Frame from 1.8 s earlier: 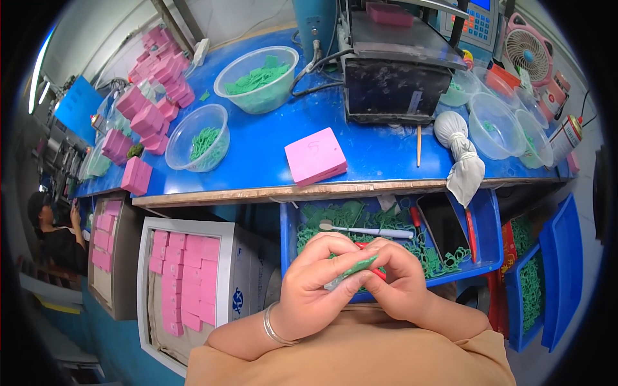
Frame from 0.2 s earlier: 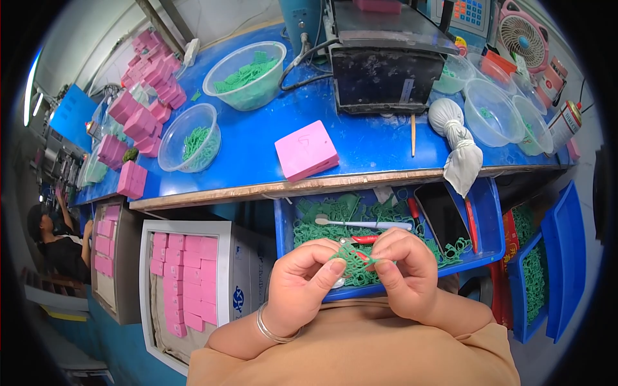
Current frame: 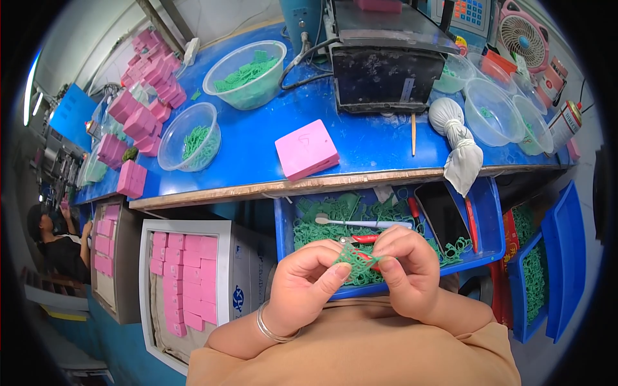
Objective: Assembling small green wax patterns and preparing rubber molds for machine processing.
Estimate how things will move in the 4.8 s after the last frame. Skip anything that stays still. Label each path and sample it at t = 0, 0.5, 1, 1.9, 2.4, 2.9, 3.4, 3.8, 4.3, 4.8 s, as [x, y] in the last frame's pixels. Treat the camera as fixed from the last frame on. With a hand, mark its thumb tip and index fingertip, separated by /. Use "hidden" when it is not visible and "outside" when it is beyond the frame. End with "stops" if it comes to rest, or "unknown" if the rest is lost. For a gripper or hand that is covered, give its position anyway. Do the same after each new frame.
left hand: [348, 270]/[346, 274] [347, 273]/[353, 273] [349, 266]/[358, 266] stops

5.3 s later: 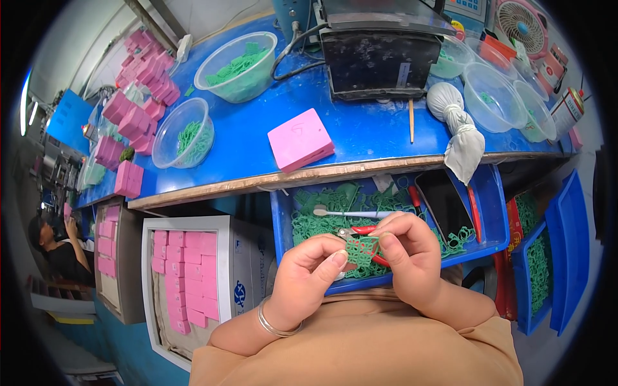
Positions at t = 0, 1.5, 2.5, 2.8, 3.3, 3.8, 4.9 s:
green wax lattice pattern: [361, 251] [333, 240] [338, 254] [231, 122] hidden hidden hidden
large pink rubber mold marked 5: [300, 139] [300, 139] [300, 139] [300, 139] [305, 143] [358, 229] [328, 221]
white cloth powder bag: [457, 126] [457, 126] [457, 126] [457, 126] [457, 126] [457, 126] [371, 212]
left hand: [344, 256]/[352, 252] [340, 250]/[334, 233] [350, 257]/[350, 247] [239, 138]/[232, 133] [330, 176]/[303, 121] [369, 285]/[358, 191] [273, 179]/[336, 174]
right hand: [379, 241]/[378, 238] [361, 250]/[360, 243] [354, 248]/[357, 261] [362, 230]/[358, 242] outside outside [403, 237]/[402, 212]

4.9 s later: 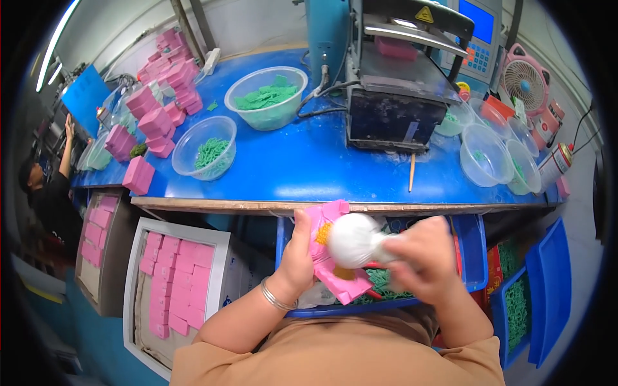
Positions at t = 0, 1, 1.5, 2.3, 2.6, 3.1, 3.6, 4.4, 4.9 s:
large pink rubber mold marked 5: [333, 251] [347, 252] [368, 285] [349, 248] [313, 239] [295, 212] [295, 163] [355, 247] [436, 95]
square pink rubber mold: [395, 48] [395, 48] [395, 48] [395, 48] [395, 48] [412, 182] [312, 172] [297, 163] [296, 163]
white cloth powder bag: [372, 246] [444, 183] stops
clear acrylic mold tray: [402, 71] [402, 71] [402, 71] [402, 71] [406, 75] [393, 220] [335, 260] [356, 264] [418, 156]
left hand: [288, 208]/[341, 211] [326, 241]/[355, 235] [340, 284]/[377, 268] [346, 268]/[343, 218] [305, 254]/[336, 237] [319, 246]/[266, 173] [310, 192]/[276, 144] [353, 273]/[357, 249] [306, 180]/[281, 151]
right hand: [395, 270]/[396, 249] [444, 202]/[455, 186] [368, 301]/[387, 274] [372, 229]/[376, 193] [448, 86]/[419, 98] [431, 246]/[393, 230] [373, 293]/[343, 267] [368, 311]/[348, 288] [474, 200]/[423, 163]

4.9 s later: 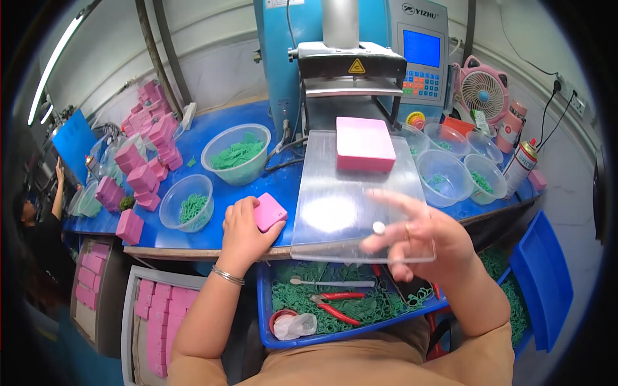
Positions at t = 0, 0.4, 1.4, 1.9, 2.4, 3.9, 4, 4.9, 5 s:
large pink rubber mold marked 5: [364, 144] [349, 104] hidden hidden hidden hidden hidden hidden hidden
square pink rubber mold: [267, 211] [268, 211] [141, 311] [182, 378] [192, 369] stops
small narrow pink rubber mold: [180, 294] [180, 294] [180, 294] [180, 294] [172, 297] [321, 302] [320, 302] [324, 301] [326, 301]
clear acrylic mold tray: [359, 196] [352, 127] hidden hidden hidden [353, 121] stops
left hand: [278, 226]/[254, 202] [278, 223]/[254, 199] [156, 323]/[131, 296] outside/[183, 375] [181, 321]/[172, 314] [317, 323]/[309, 265] [317, 322]/[308, 263] [309, 305]/[302, 277] [306, 305]/[301, 278]
right hand: [414, 224]/[371, 200] [401, 135]/[379, 136] [406, 119]/[398, 130] unknown

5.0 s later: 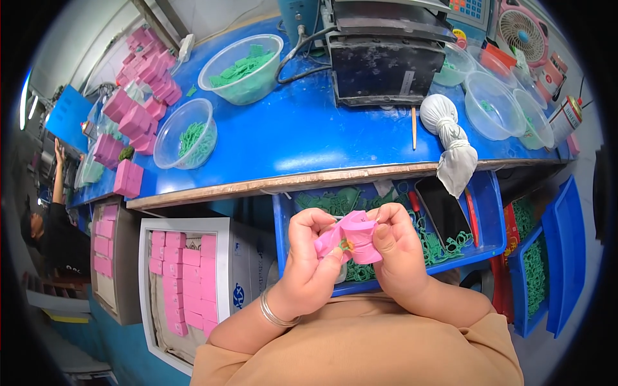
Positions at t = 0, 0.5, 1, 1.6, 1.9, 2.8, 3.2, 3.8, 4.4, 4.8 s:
small narrow pink rubber mold: [351, 237] [354, 232] [376, 261] [369, 291] [361, 294] [371, 294] [374, 295] [373, 297] [375, 297] [374, 291]
small green wax ring pattern: [346, 245] [343, 230] [310, 227] [329, 243] [352, 271] [337, 248] [340, 246] [337, 253] [340, 255] [349, 267]
left hand: [335, 253]/[328, 218] [326, 243]/[325, 235] [315, 243]/[320, 234] [338, 253]/[332, 248] [344, 260]/[350, 259] [339, 262]/[341, 249] [338, 263]/[339, 233] [335, 263]/[338, 253] [344, 270]/[344, 242] [342, 274]/[346, 259]
right hand: [377, 228]/[378, 218] [380, 236]/[384, 218] [371, 228]/[357, 227] [343, 259]/[347, 262] [337, 243]/[334, 257] [350, 254]/[348, 256] [356, 252]/[348, 261] [356, 255]/[350, 268] [355, 265]/[355, 267] [348, 273]/[356, 269]

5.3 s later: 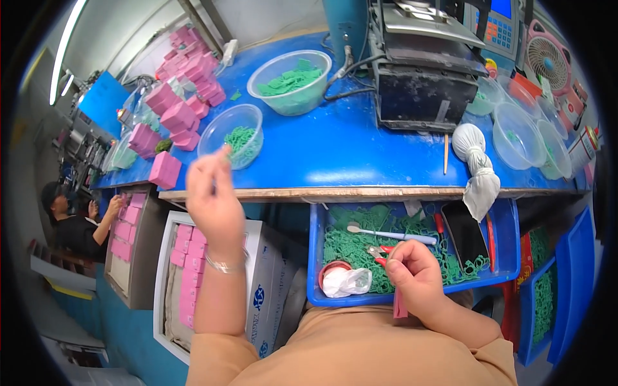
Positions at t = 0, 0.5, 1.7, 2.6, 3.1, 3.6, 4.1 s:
large pink rubber mold marked 5: hidden hidden [425, 28] [473, 73] [363, 151] [332, 133] [332, 133]
small narrow pink rubber mold: [401, 299] [399, 276] [390, 258] [293, 171] [337, 154] [393, 246] [399, 213]
clear acrylic mold tray: [431, 56] [431, 56] [431, 56] [463, 138] [381, 247] [396, 256] [393, 253]
left hand: [224, 160]/[226, 149] [388, 309]/[399, 262] [375, 267]/[385, 248] [330, 211]/[287, 139] [348, 177]/[333, 130] [392, 282]/[405, 254] [383, 242]/[375, 191]
right hand: [386, 266]/[392, 266] [419, 219]/[394, 244] [388, 270]/[398, 252] [499, 181]/[462, 158] [419, 279]/[388, 247] [404, 299]/[387, 268] [422, 299]/[401, 265]

